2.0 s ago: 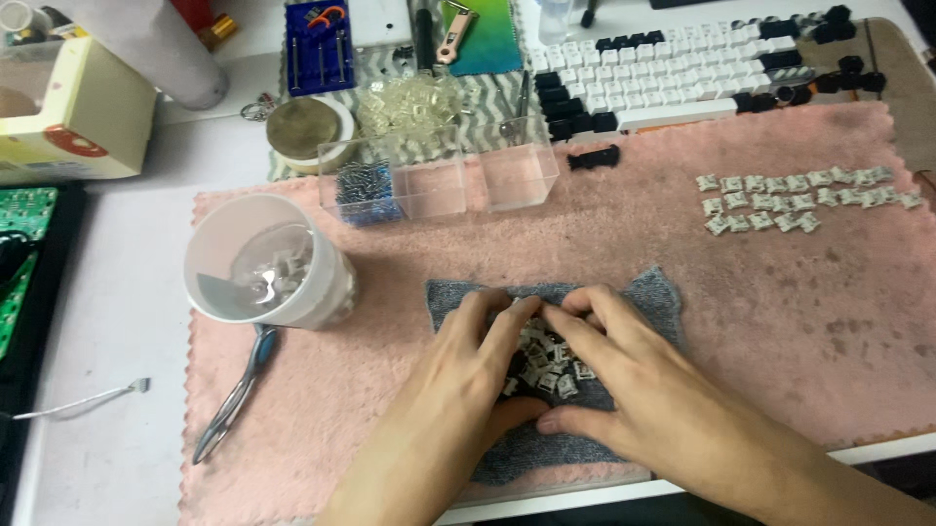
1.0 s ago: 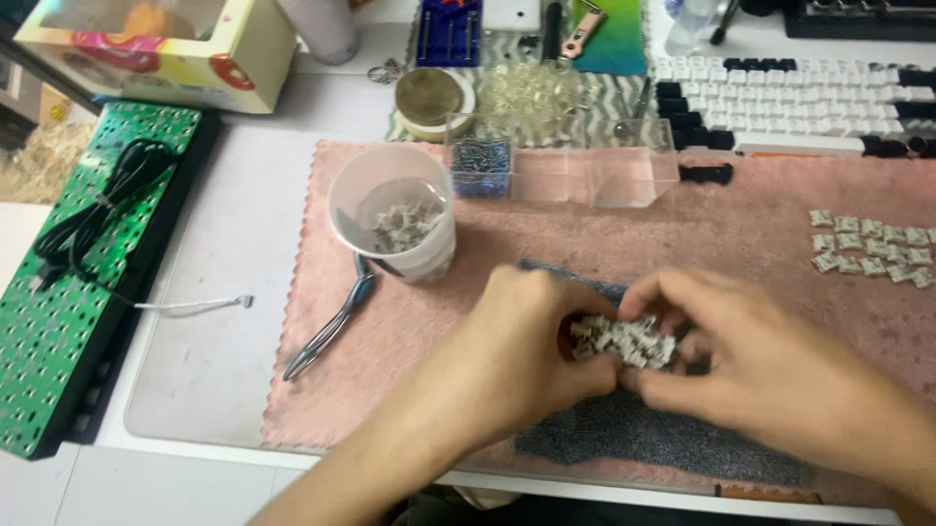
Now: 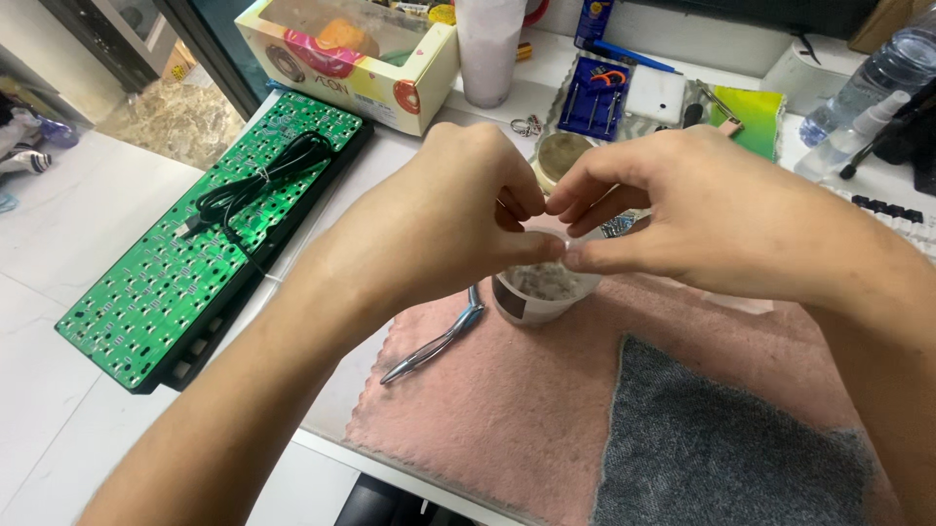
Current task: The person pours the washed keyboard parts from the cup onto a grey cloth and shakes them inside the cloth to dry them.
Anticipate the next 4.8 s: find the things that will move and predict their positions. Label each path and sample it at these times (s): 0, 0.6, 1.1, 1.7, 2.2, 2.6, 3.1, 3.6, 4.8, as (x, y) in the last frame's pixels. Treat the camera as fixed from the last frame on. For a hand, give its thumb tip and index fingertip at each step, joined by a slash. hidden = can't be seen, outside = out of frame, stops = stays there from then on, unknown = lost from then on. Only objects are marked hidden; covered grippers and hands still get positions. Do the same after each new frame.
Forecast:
bunch of white keyboard switch housings: outside outside outside outside outside outside outside outside (762, 467)
left hand: (551, 257)/(517, 262) outside outside outside outside outside outside outside (891, 522)/(811, 484)
right hand: (569, 268)/(550, 232) (904, 461)/(863, 427) outside outside outside outside outside outside outside/(903, 449)

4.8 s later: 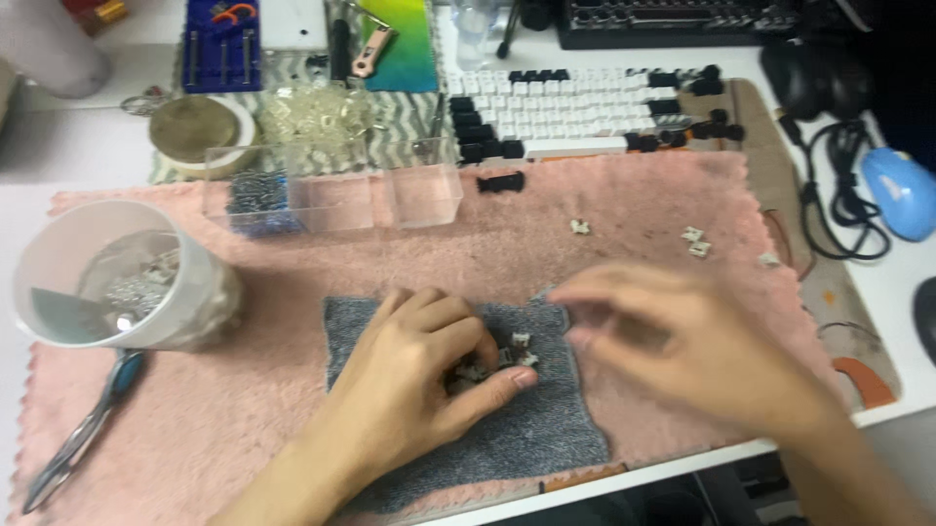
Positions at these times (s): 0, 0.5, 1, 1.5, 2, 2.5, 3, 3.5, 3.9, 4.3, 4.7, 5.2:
bunch of white keyboard switch housings: (494, 364) (473, 374) (485, 378) (452, 380) (452, 380) (452, 380) (452, 380) hidden hidden hidden hidden hidden
grey knitted cloth: (465, 397) (465, 397) (465, 397) (465, 397) (465, 397) (465, 397) (463, 386) (475, 419) (473, 415) (467, 384) stops
left hand: (535, 384)/(485, 379) (602, 227)/(604, 216) (512, 355)/(533, 334) (335, 445)/(352, 415) (353, 356)/(361, 321) (359, 341)/(352, 320) (320, 331)/(339, 298) (338, 485)/(373, 467) (376, 517)/(358, 506) (347, 430)/(362, 411) (359, 400)/(324, 423) (367, 437)/(369, 430)
right hand: (580, 347)/(550, 307) (695, 262)/(695, 247) (575, 400)/(556, 367) (761, 264)/(764, 240) (581, 347)/(570, 322) (556, 334)/(537, 300) (577, 305)/(568, 286) (597, 428)/(577, 417) (590, 486)/(578, 455) (590, 391)/(562, 374) (566, 407)/(553, 374) (561, 409)/(550, 393)

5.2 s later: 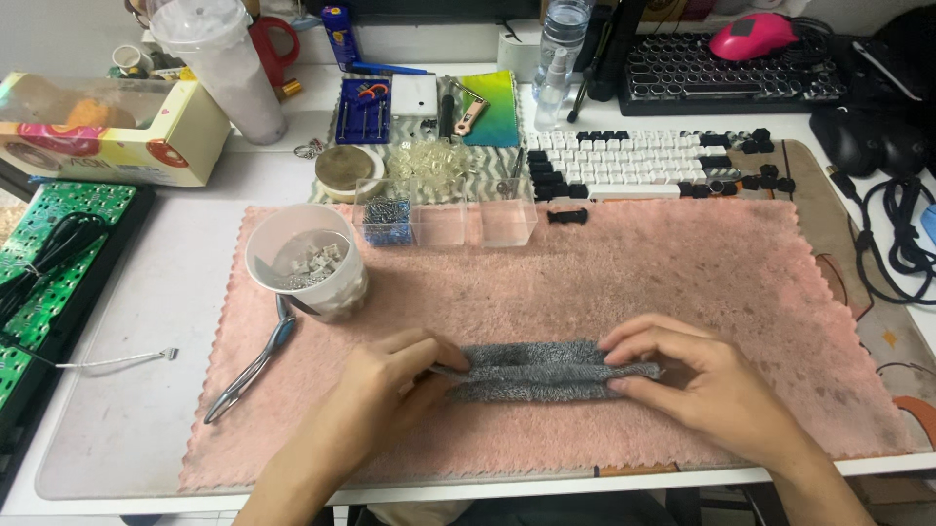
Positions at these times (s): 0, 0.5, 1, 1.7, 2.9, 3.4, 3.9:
grey knitted cloth: (535, 371) (537, 356) (540, 355) (533, 361) (543, 324) (586, 273) (538, 304)
left hand: (459, 386)/(461, 380) (450, 354)/(438, 361) (467, 389)/(476, 369) (454, 412)/(458, 357) (448, 326)/(445, 346) (471, 336)/(478, 309) (452, 325)/(422, 366)
right hand: (614, 391)/(605, 377) (621, 346)/(613, 336) (607, 353)/(604, 342) (618, 408)/(610, 353) (655, 336)/(636, 319) (673, 293)/(651, 281) (671, 296)/(647, 283)

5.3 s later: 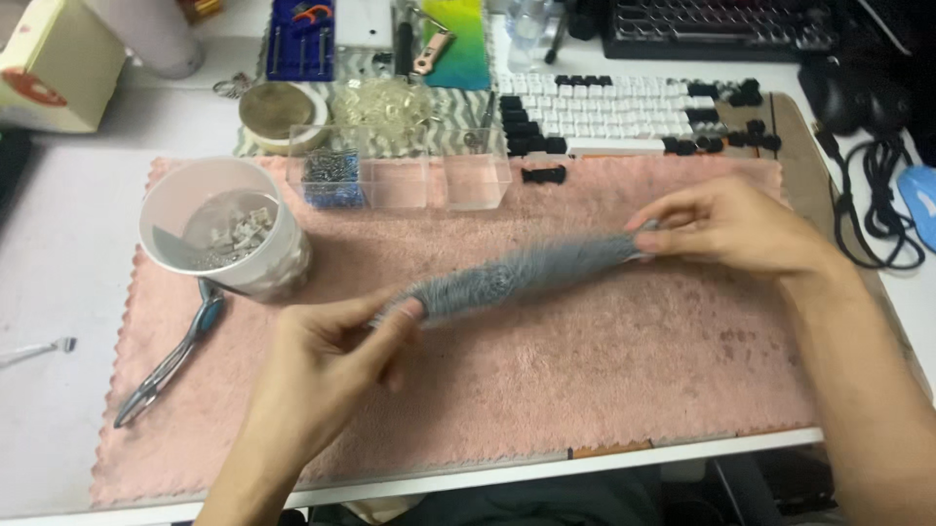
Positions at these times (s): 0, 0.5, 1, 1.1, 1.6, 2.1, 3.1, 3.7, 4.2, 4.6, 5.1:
grey knitted cloth: (519, 273) (520, 276) (512, 274) (554, 213) (539, 226) (532, 276) (521, 272) (550, 245) (531, 275) (561, 224) (590, 234)
left hand: (420, 321)/(419, 367) (409, 320)/(412, 365) (409, 308)/(418, 347) (408, 305)/(420, 339) (408, 304)/(426, 325) (420, 302)/(432, 317) (407, 277)/(403, 278) (411, 290)/(403, 298) (409, 284)/(398, 293) (414, 292)/(402, 304) (423, 285)/(409, 301)
right hand: (689, 225)/(672, 198) (694, 211)/(683, 184) (669, 224)/(676, 181) (690, 223)/(698, 179) (675, 243)/(651, 207) (655, 225)/(642, 230) (650, 261)/(636, 248) (696, 267)/(690, 240) (687, 278)/(665, 248) (657, 253)/(635, 229) (690, 246)/(672, 218)

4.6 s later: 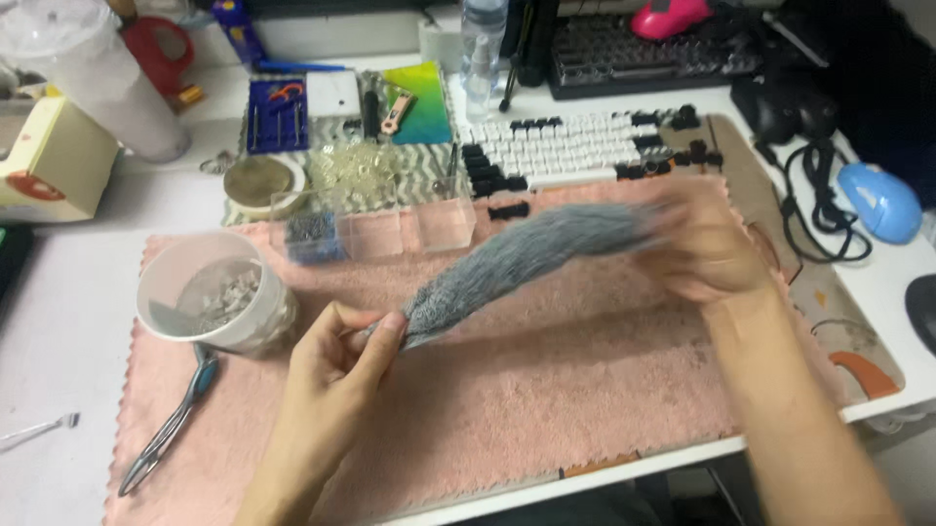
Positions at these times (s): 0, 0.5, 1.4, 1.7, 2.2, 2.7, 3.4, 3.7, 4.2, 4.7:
bunch of white keyboard switch housings: hidden hidden hidden hidden hidden hidden (436, 398) (437, 348) stops
grey knitted cloth: (519, 251) (547, 256) (485, 303) (497, 298) (483, 314) (490, 311) (502, 370) (499, 371) (497, 367) (476, 346)
left hand: (393, 330)/(383, 342) (400, 323)/(388, 339) (390, 320)/(378, 335) (395, 326)/(381, 341) (411, 373)/(398, 361) (410, 361)/(409, 347) (381, 364)/(365, 403) (424, 405)/(410, 360) (420, 357)/(417, 352) (410, 329)/(419, 293)
right hand: (610, 267)/(586, 248) (634, 258)/(613, 235) (589, 275)/(578, 264) (589, 271)/(570, 260) (554, 297)/(538, 261) (543, 286)/(552, 278) (552, 329)/(555, 338) (551, 369)/(542, 315) (538, 340)/(521, 321) (519, 316)/(504, 288)

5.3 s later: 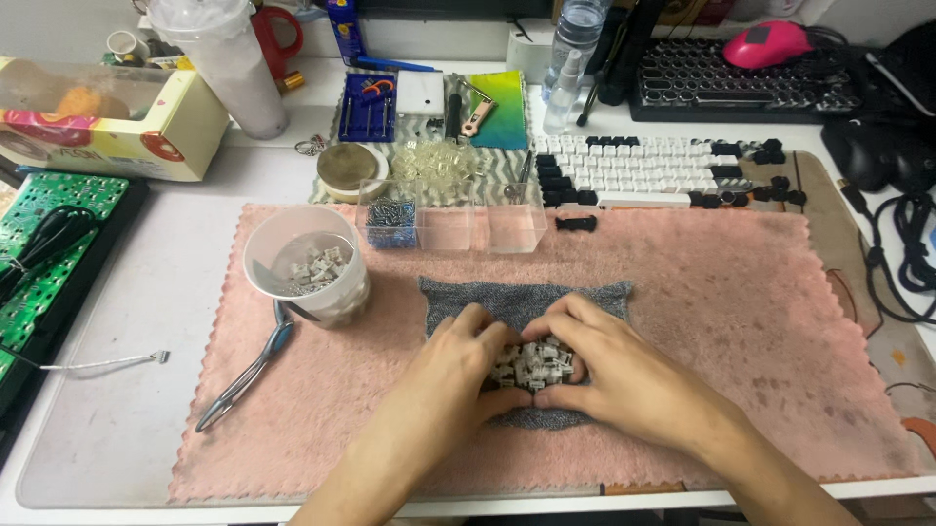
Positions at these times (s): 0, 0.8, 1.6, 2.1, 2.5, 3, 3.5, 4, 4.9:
bunch of white keyboard switch housings: (531, 365) (529, 355) (550, 355) (556, 352) (499, 340) (541, 355) (538, 356) (571, 312) (280, 281)
left hand: (527, 410)/(514, 356) (520, 380)/(516, 346) (523, 389)/(533, 354) (523, 387)/(523, 360) (463, 359)/(468, 334) (307, 292)/(323, 247) (484, 375)/(475, 342) (519, 398)/(524, 384) (284, 279)/(295, 268)
right hand: (532, 408)/(522, 352) (530, 391)/(525, 334) (556, 388)/(546, 358) (565, 379)/(556, 356) (538, 384)/(525, 360) (548, 379)/(529, 365) (541, 378)/(530, 364) (572, 344)/(551, 333) (330, 227)/(307, 219)

